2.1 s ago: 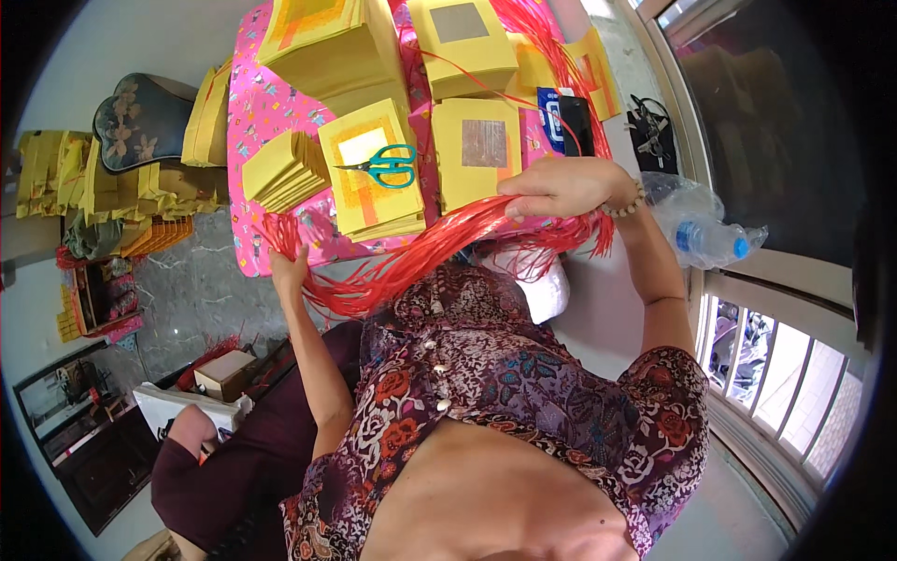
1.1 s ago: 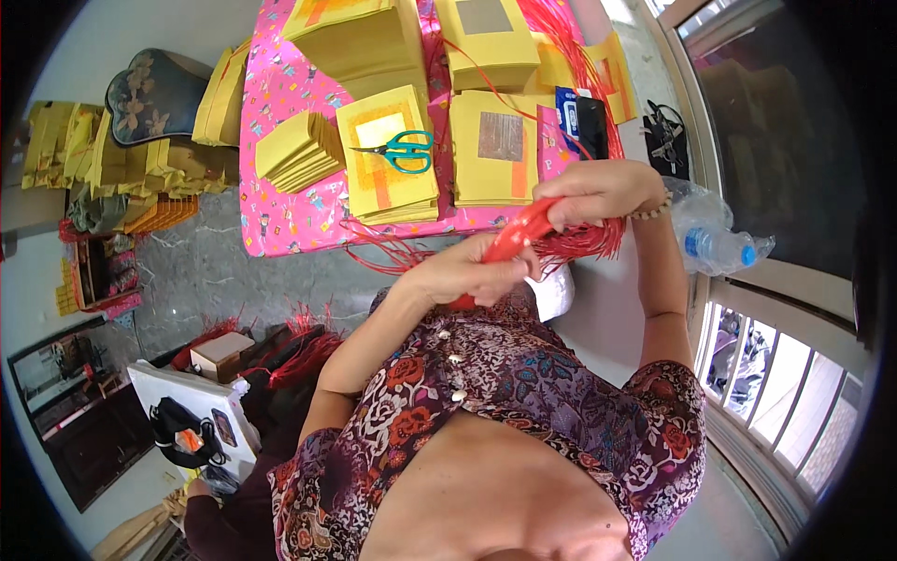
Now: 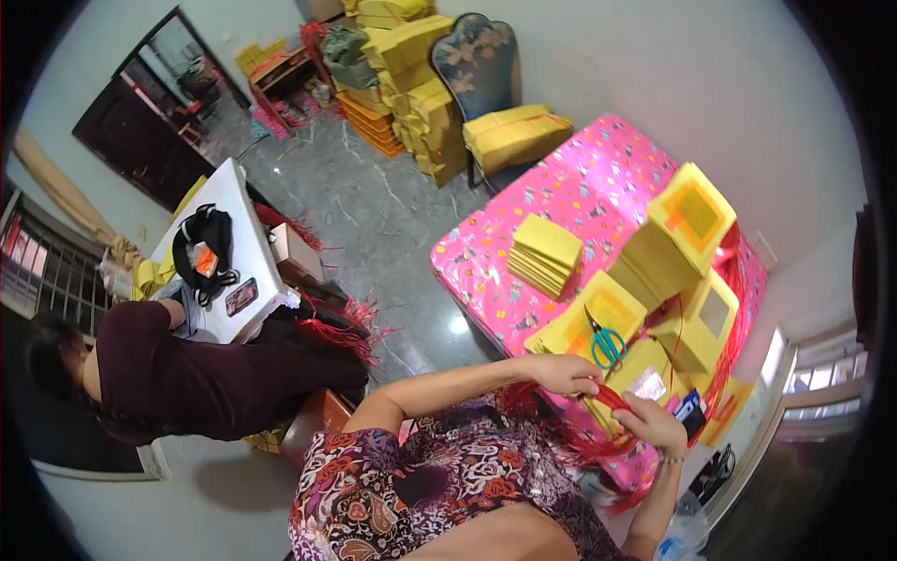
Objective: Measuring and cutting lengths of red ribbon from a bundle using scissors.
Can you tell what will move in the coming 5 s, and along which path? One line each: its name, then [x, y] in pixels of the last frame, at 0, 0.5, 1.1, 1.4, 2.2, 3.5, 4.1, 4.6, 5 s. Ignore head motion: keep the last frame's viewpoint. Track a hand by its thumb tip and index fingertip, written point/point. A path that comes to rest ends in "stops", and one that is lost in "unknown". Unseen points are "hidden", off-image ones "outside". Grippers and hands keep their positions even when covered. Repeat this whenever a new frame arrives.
bundle of red ribbon strands: [605, 398] [576, 371] [589, 388] [587, 391] [596, 376] [594, 382] [635, 366] [639, 346] [636, 359]
left hand: [596, 393]/[592, 392] [531, 363]/[532, 359] [576, 391]/[573, 390] [536, 378]/[540, 367] [559, 362]/[561, 354] [594, 404]/[606, 387] [619, 377]/[623, 372] [629, 367]/[638, 352] [636, 374]/[634, 387]
right hand: [615, 416]/[622, 414] [627, 408]/[626, 399] [596, 406]/[600, 401] [622, 418]/[627, 414] [623, 409]/[630, 405] [616, 396]/[621, 391] [644, 394]/[660, 367] [664, 351]/[660, 339] [660, 347]/[659, 336]

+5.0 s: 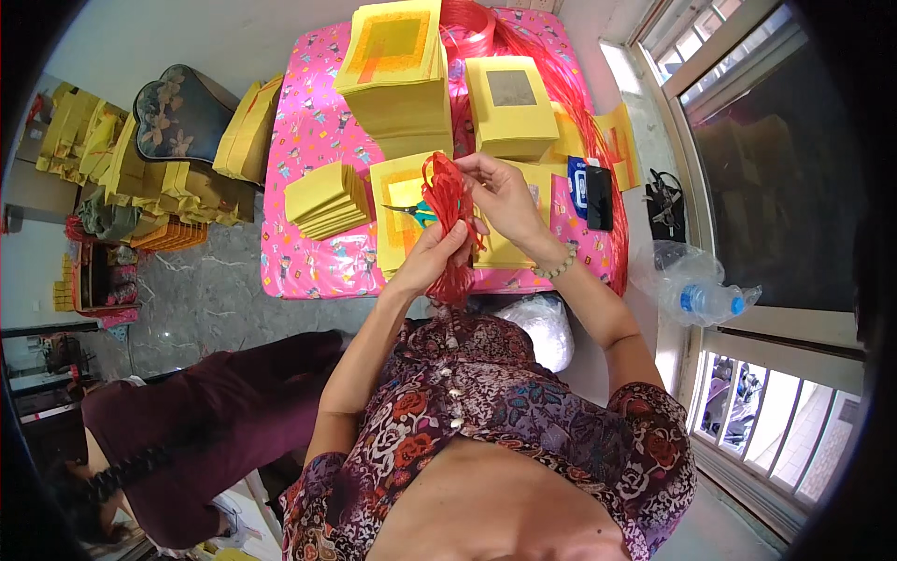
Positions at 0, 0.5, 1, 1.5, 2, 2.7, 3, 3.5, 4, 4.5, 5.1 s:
bundle of red ribbon strands: [450, 210] [444, 205] [365, 257] [428, 290] [455, 300] [445, 252] [463, 272] [459, 253] [463, 277] [464, 250] [455, 277]
left hand: [465, 221]/[481, 230] [462, 215]/[470, 236] [209, 211]/[231, 223] [313, 269]/[297, 268] [467, 311]/[461, 303] [350, 288]/[351, 304] [443, 286]/[430, 227] [413, 287]/[406, 298] [475, 282]/[474, 246] [400, 287]/[400, 295] [477, 274]/[479, 246]
right hand: [460, 179]/[450, 170] [465, 166]/[456, 156] [468, 304]/[472, 309] [521, 278]/[515, 284] [468, 305]/[472, 299] [537, 252]/[540, 246] [500, 261]/[504, 250] [518, 253]/[522, 244] [482, 261]/[482, 252] [541, 231]/[535, 225] [477, 258]/[475, 251]

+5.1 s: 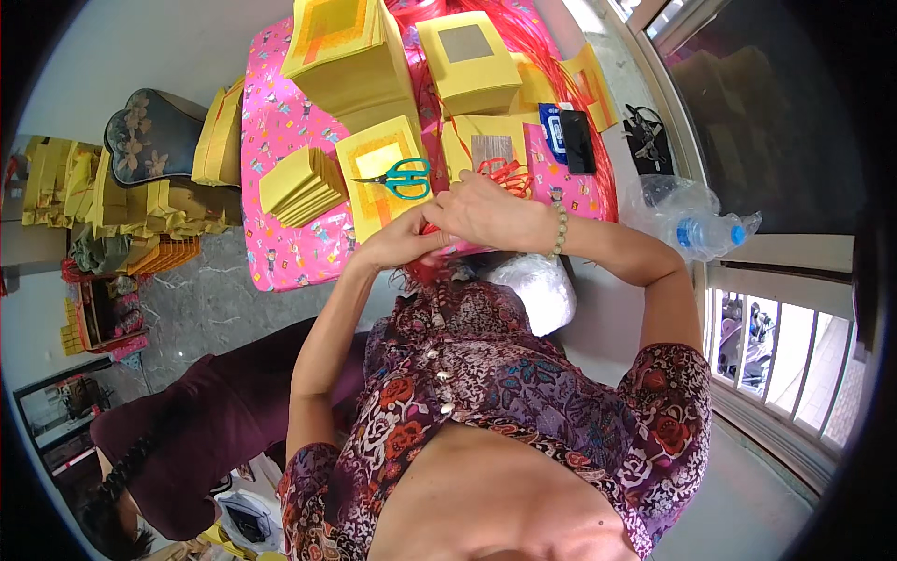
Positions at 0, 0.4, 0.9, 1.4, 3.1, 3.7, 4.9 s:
bundle of red ribbon strands: [432, 245] [431, 193] [407, 156] [412, 161] [413, 249] [460, 276] [426, 249]
left hand: [454, 238]/[454, 209] [419, 226]/[424, 239] [423, 172]/[430, 173] [433, 178]/[444, 189] [316, 280]/[310, 288] [459, 253]/[452, 251] [433, 260]/[431, 236]
right hand: [452, 222]/[448, 214] [482, 172]/[479, 158] [415, 129]/[403, 120] [415, 127]/[408, 118] [502, 226]/[509, 229] [464, 268]/[456, 256] [444, 246]/[437, 232]

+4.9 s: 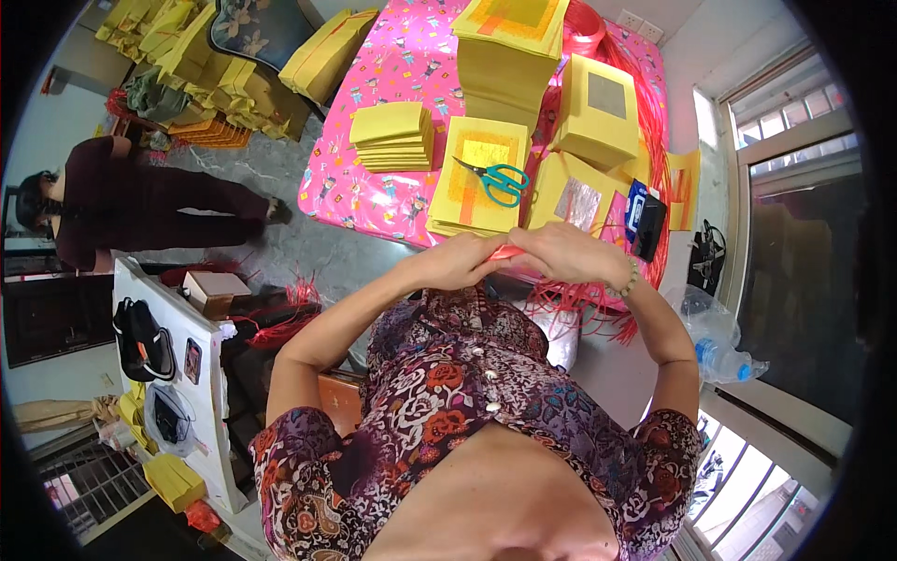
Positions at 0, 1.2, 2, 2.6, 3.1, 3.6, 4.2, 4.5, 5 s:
bundle of red ribbon strands: [505, 254] [497, 247] [489, 265] [508, 195] [510, 186] [458, 215] [472, 242] [460, 266] [466, 257]
left hand: [505, 266]/[511, 245] [446, 258]/[440, 249] [519, 265]/[525, 246] [502, 221]/[509, 213] [513, 203]/[520, 187] [393, 124]/[417, 152] [254, 202]/[255, 222] [262, 233]/[261, 245] [304, 230]/[290, 231]
right hand: [524, 260]/[523, 245] [548, 253]/[550, 250] [522, 252]/[526, 240] [531, 193]/[521, 182] [521, 188]/[505, 168] [506, 235]/[492, 280] [600, 252]/[609, 283] [582, 279]/[595, 303] [529, 270]/[538, 266]

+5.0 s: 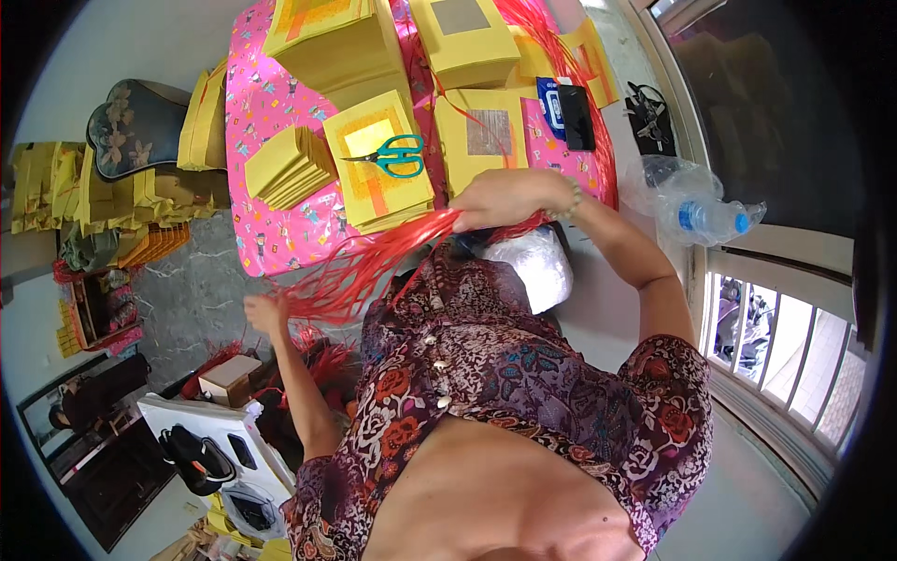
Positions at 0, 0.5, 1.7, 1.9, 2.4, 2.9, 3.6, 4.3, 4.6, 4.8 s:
bundle of red ribbon strands: [392, 250] [460, 227] [388, 239] [375, 271] [384, 214] [397, 222] [401, 255] [396, 160] [403, 166] [370, 192]
left hand: [265, 290]/[253, 297] [451, 215]/[464, 236] [411, 167]/[411, 173] [411, 212]/[403, 220] [340, 214]/[348, 248] [324, 258]/[325, 278] [442, 254]/[424, 194] [414, 180]/[416, 178] [430, 188]/[437, 175] [397, 171]/[406, 172]
right hand: [458, 230]/[469, 220] [399, 305]/[409, 290] [390, 350]/[382, 326] [360, 212]/[352, 187] [434, 216]/[443, 198] [488, 205]/[498, 189] [424, 245]/[435, 227] [400, 122]/[388, 118] [397, 125]/[386, 118] [405, 125]/[378, 152]

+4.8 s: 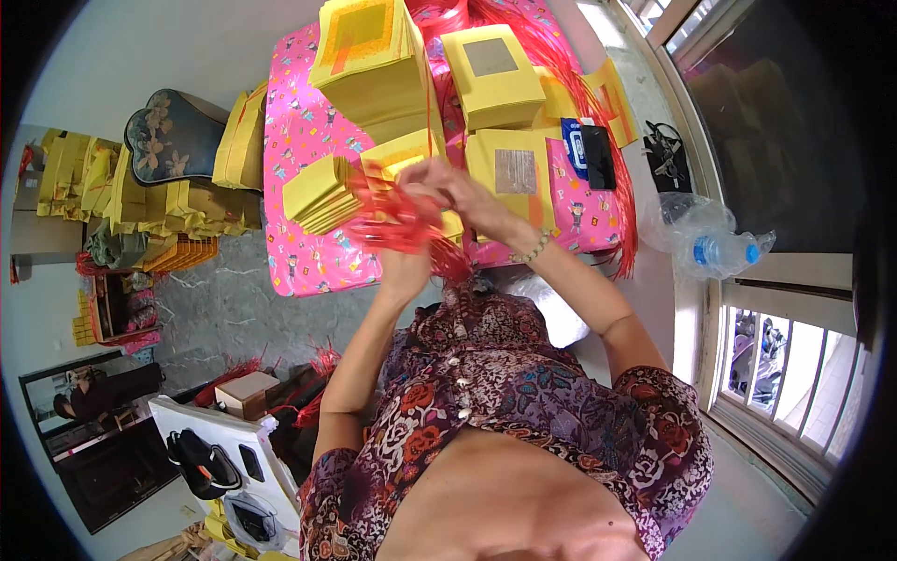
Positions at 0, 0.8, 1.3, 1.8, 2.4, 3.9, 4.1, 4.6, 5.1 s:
bundle of red ribbon strands: [404, 224] [416, 264] [417, 309] [443, 276] [421, 202] [382, 210] [397, 209] [402, 217] [406, 219]
teal-handled scissors: [420, 196] [420, 196] [420, 196] [420, 196] [420, 196] [492, 158] [486, 181] [461, 190] [457, 191]
left hand: [429, 206]/[437, 207] [203, 329]/[212, 342] [325, 300]/[291, 287] [463, 233]/[475, 251] [457, 104]/[451, 115] [368, 233]/[362, 222] [381, 233]/[374, 222] [387, 240]/[382, 231] [390, 239]/[387, 235]
right hand: [437, 165]/[411, 188] [554, 243]/[558, 246] [471, 277]/[472, 267] [402, 337]/[408, 333] [382, 381]/[380, 362] [488, 170]/[497, 172] [500, 183]/[487, 207] [467, 194]/[470, 214] [463, 197]/[465, 212]

